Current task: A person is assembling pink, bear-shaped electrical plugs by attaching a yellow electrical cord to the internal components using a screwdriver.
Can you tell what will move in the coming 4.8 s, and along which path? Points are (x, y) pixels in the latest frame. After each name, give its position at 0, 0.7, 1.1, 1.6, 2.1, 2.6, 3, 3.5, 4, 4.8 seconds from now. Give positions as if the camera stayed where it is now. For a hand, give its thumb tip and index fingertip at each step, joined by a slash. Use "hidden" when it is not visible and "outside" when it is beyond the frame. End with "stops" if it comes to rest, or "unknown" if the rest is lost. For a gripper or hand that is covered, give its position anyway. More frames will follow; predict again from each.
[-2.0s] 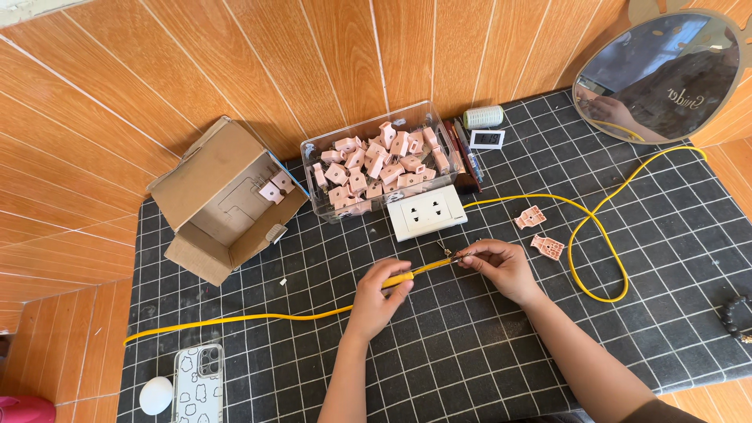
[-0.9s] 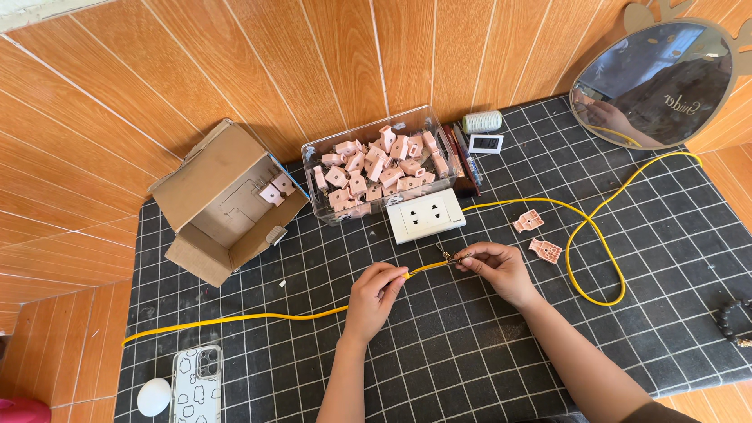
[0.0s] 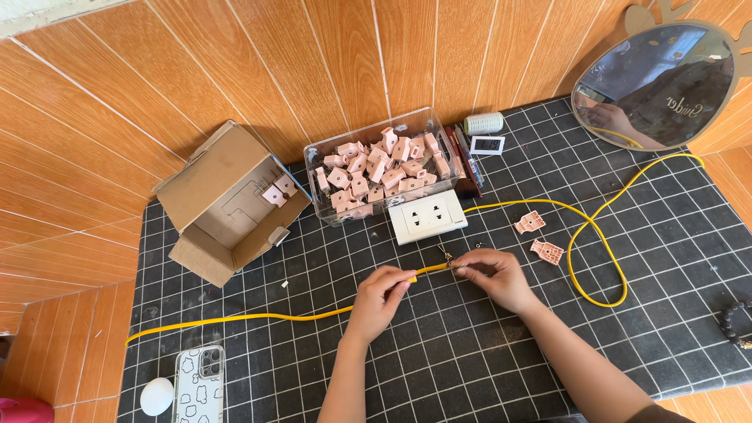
yellow-handled screwdriver: (410, 278) (403, 278) (403, 278) (404, 279) (405, 280) (401, 276) (411, 289) (443, 307) (416, 283) (415, 316)
yellow electrical cord: (290, 318) (288, 316) (289, 316) (289, 315) (289, 316) (289, 315) (294, 317) (314, 332) (291, 341) (291, 341)
metal plug prong: (454, 266) (455, 263) (454, 264) (455, 264) (455, 264) (453, 265) (468, 248) (474, 244) (457, 259) (443, 290)
left hand: (407, 284)/(417, 274) (403, 282)/(407, 274) (403, 283)/(407, 274) (403, 283)/(409, 270) (405, 284)/(411, 273) (407, 283)/(402, 270) (416, 295)/(419, 286) (457, 326)/(453, 305) (425, 282)/(430, 272) (436, 293)/(441, 290)
right hand: (458, 270)/(456, 264) (461, 259)/(458, 255) (460, 262)/(457, 258) (459, 265)/(457, 261) (461, 262)/(458, 259) (461, 262)/(459, 258) (477, 244)/(475, 241) (484, 242)/(479, 238) (467, 255)/(463, 251) (446, 301)/(445, 298)

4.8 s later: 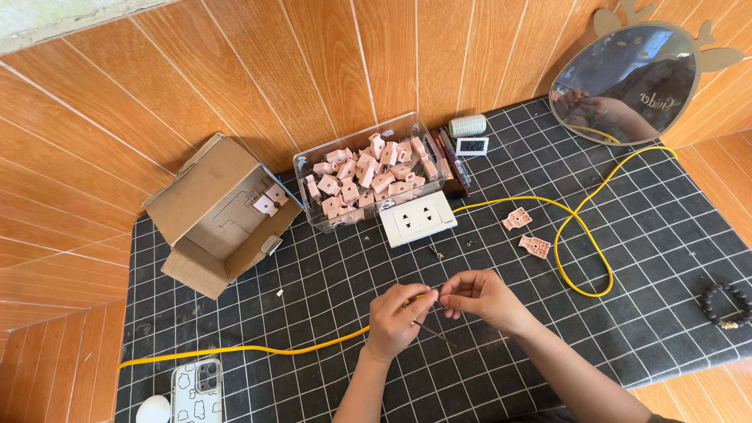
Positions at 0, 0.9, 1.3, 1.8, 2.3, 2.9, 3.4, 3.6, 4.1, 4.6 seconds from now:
yellow-handled screwdriver: (411, 318) (387, 310) (382, 308) (383, 306) (384, 306) (387, 307) (390, 307) (390, 307) (396, 309) (397, 308)
pink plug shell half: (535, 246) (526, 241) (458, 221) (459, 229) (459, 225) (443, 245) (433, 265) (432, 267) (431, 272) (430, 277)
metal plug prong: (437, 291) (409, 283) (404, 278) (404, 276) (405, 276) (409, 276) (410, 275) (410, 274) (418, 280) (417, 279)
left hand: (430, 295)/(435, 291) (399, 285)/(401, 278) (395, 282)/(396, 277) (396, 282)/(397, 276) (396, 282)/(397, 276) (399, 283)/(402, 277) (401, 283)/(404, 276) (402, 282)/(404, 276) (411, 284)/(413, 280) (409, 282)/(416, 278)
right hand: (441, 302)/(440, 299) (515, 241)/(526, 252) (462, 226)/(455, 219) (468, 221)/(456, 219) (457, 234)/(448, 214) (441, 252)/(426, 246) (423, 275)/(416, 270) (421, 278)/(417, 276) (420, 283)/(414, 278) (419, 288)/(413, 276)

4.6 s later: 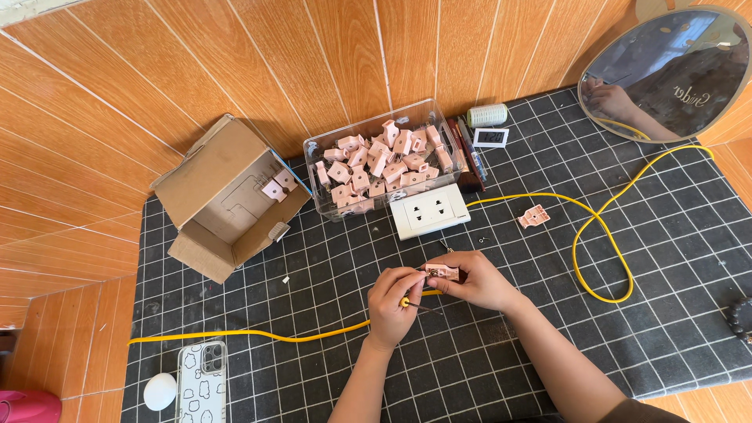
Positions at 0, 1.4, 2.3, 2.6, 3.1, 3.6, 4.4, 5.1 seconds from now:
yellow-handled screwdriver: (405, 302) (402, 298) (361, 262) (366, 259) (393, 259) (394, 265) (404, 270) (404, 267)
pink plug shell half: (441, 273) (443, 276) (466, 239) stops
metal plug prong: (428, 274) (427, 275) (450, 230) stops
left hand: (419, 276)/(427, 272) (418, 275)/(423, 269) (378, 279)/(358, 265) (367, 263)/(357, 252) (396, 274)/(394, 252) (398, 272)/(391, 265) (400, 275)/(404, 269) (405, 274)/(405, 264)
right hand: (429, 283)/(423, 270) (431, 281)/(421, 276) (457, 239)/(451, 228) (458, 238)/(450, 244) (460, 237)/(452, 233) (458, 236)/(454, 227) (455, 239)/(452, 246) (455, 240)/(453, 228)

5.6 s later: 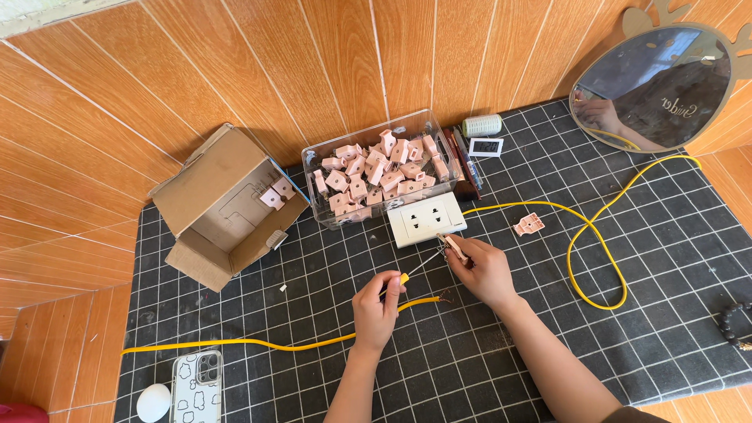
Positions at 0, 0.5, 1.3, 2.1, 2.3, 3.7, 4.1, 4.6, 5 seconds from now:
yellow-handled screwdriver: (403, 278) (402, 276) (403, 277) (404, 279) (401, 277) (391, 284) (400, 313) stops
pink plug shell half: (456, 249) (454, 250) (454, 249) (454, 249) (457, 246) (456, 247) (446, 260) (445, 266) (444, 267)
left hand: (396, 281)/(401, 277) (404, 282)/(404, 277) (398, 284)/(398, 270) (400, 283)/(400, 271) (394, 281)/(396, 270) (404, 280)/(401, 270) (413, 285)/(421, 265) (414, 286)/(424, 273) (413, 286)/(417, 277)
right hand: (450, 251)/(447, 238) (449, 251)/(445, 239) (450, 251)/(446, 239) (449, 252)/(445, 239) (450, 247)/(445, 241) (451, 243)/(438, 244) (442, 255)/(426, 260) (439, 262)/(424, 268) (438, 265)/(423, 270)

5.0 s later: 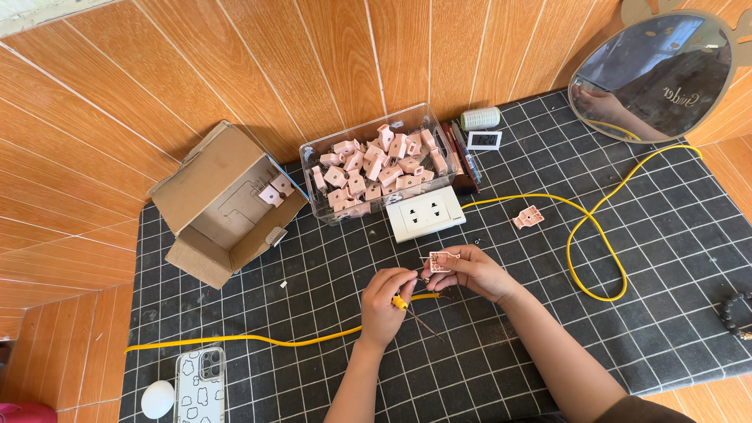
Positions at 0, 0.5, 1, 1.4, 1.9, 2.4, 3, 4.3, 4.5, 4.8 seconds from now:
yellow-handled screwdriver: (401, 303) (396, 304) (393, 304) (395, 300) (394, 299) (394, 299) (366, 283) (394, 271) stops
metal plug prong: (421, 278) (421, 275) (420, 274) (423, 273) (421, 274) (420, 274) (424, 255) hidden hidden hidden
left hand: (412, 280)/(417, 271) (412, 280)/(414, 275) (410, 278)/(414, 272) (413, 277)/(417, 274) (412, 276)/(417, 274) (409, 276)/(415, 272) (386, 270)/(372, 258) (395, 277)/(393, 264) stops
right hand: (438, 258)/(423, 264) (440, 252)/(427, 256) (435, 256)/(423, 264) (431, 261)/(419, 269) (429, 264)/(422, 277) (427, 275)/(419, 277) (429, 264)/(421, 259) (441, 247)/(443, 244) stops

